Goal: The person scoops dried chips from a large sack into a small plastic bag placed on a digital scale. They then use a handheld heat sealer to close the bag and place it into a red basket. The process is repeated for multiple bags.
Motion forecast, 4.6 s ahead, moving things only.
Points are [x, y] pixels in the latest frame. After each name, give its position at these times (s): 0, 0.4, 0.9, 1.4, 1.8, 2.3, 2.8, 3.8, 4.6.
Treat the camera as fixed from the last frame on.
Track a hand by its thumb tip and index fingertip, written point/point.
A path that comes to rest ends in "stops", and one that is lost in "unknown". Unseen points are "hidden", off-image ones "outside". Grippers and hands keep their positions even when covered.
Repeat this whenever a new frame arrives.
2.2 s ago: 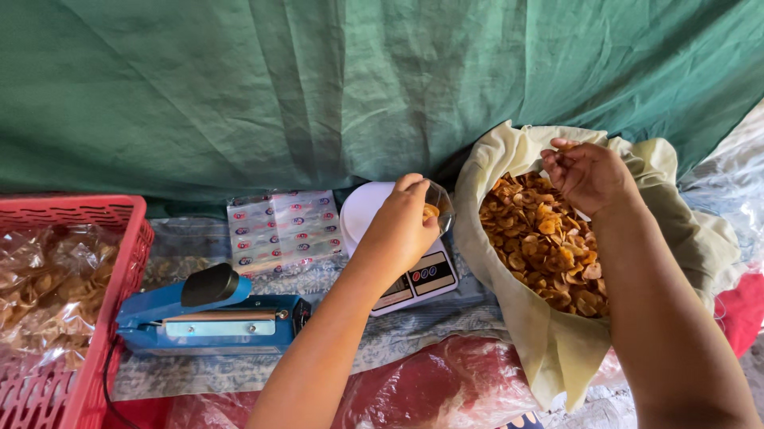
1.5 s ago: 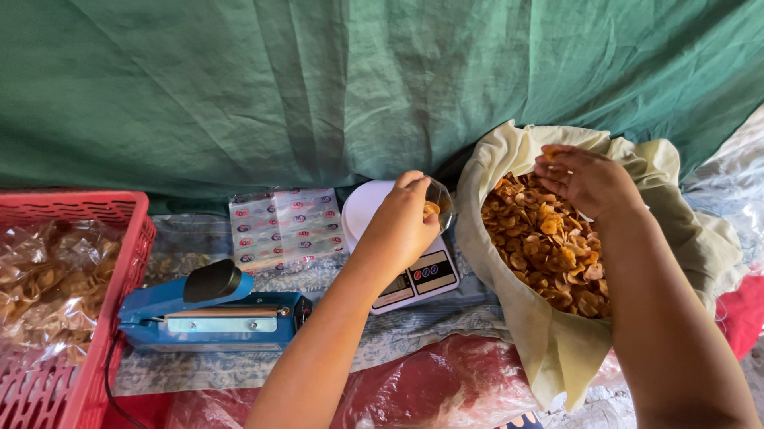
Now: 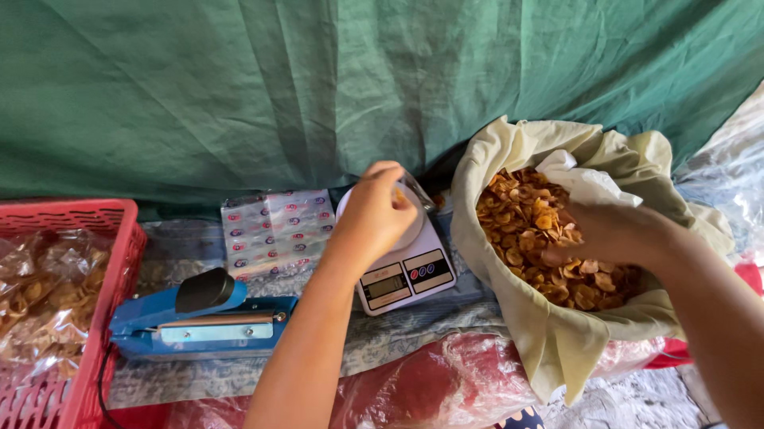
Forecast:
right hand: [545, 243]/[546, 202] [557, 279]/[573, 217] [562, 288]/[580, 223] [530, 229]/[532, 194] [512, 216]/[507, 193] [534, 211]/[526, 192] [539, 185]/[522, 173] [544, 180]/[537, 181] [540, 191]/[527, 184]

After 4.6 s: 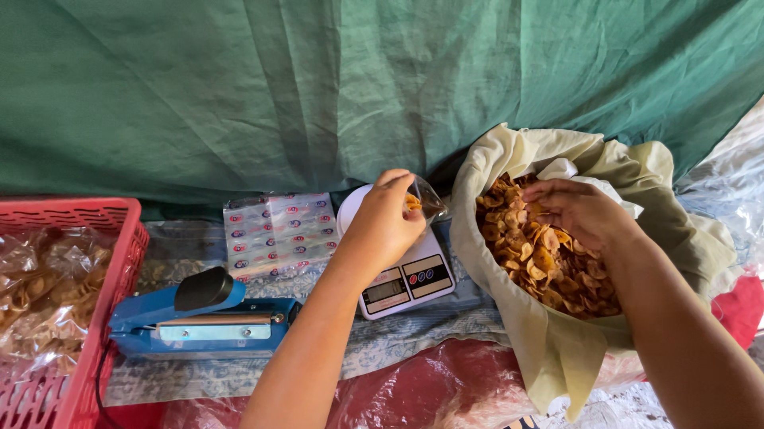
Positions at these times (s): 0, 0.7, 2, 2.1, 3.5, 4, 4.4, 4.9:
small clear plastic bag of chips: [421, 201] [421, 201] [417, 209] [413, 209] [409, 217] [415, 217] stops
left hand: [413, 211]/[409, 177] [413, 210]/[410, 176] [402, 201]/[399, 177] [402, 202]/[400, 186] [382, 195]/[386, 189] [387, 202]/[389, 197] [383, 193]/[384, 186] [392, 195]/[399, 195]
right hand: [545, 200]/[531, 193] [552, 197]/[550, 188] [438, 210]/[432, 208] [443, 213]/[440, 212] [442, 211]/[442, 208] [430, 216]/[431, 209] [443, 219]/[444, 212] [445, 207]/[447, 204]

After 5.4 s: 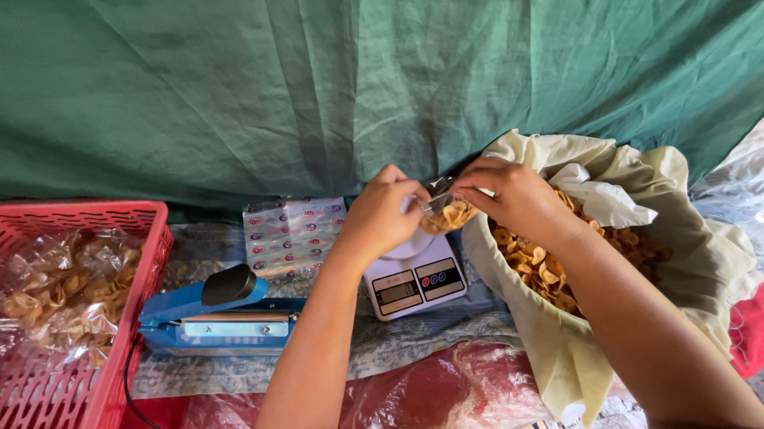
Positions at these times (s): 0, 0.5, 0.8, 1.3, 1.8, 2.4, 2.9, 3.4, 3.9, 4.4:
small clear plastic bag of chips: [445, 211] [443, 227] [445, 222] [451, 220] [439, 232] [465, 240] [440, 267] [459, 254] [432, 236] [442, 189]
left hand: [421, 208]/[422, 201] [442, 220]/[424, 222] [429, 227]/[423, 224] [440, 206]/[437, 202] [458, 209]/[443, 205] [449, 232]/[431, 220] [439, 244]/[448, 238] [428, 241]/[424, 234] [422, 226]/[414, 220] [428, 174]/[421, 145]
right hand: [463, 197]/[458, 190] [468, 220]/[477, 208] [471, 212]/[469, 199] [471, 204]/[467, 172] [458, 218]/[456, 195] [485, 232]/[494, 232] [463, 303]/[459, 290] [470, 226]/[462, 199] [464, 227]/[472, 214] [469, 194]/[463, 173]

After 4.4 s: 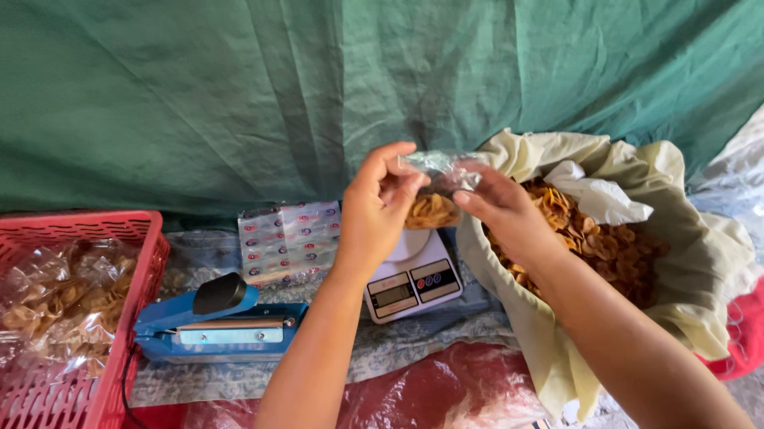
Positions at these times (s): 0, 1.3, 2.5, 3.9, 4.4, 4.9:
small clear plastic bag of chips: [436, 192] [443, 178] [430, 194] [446, 197] [400, 179] [370, 174]
left hand: [421, 177]/[413, 148] [416, 170]/[420, 166] [406, 161]/[414, 161] [426, 180]/[420, 164] [365, 151]/[382, 155] [329, 148]/[346, 150]
right hand: [463, 196]/[456, 175] [489, 163]/[477, 158] [467, 168]/[457, 161] [472, 170]/[465, 165] [436, 157]/[428, 151] [395, 148]/[385, 147]

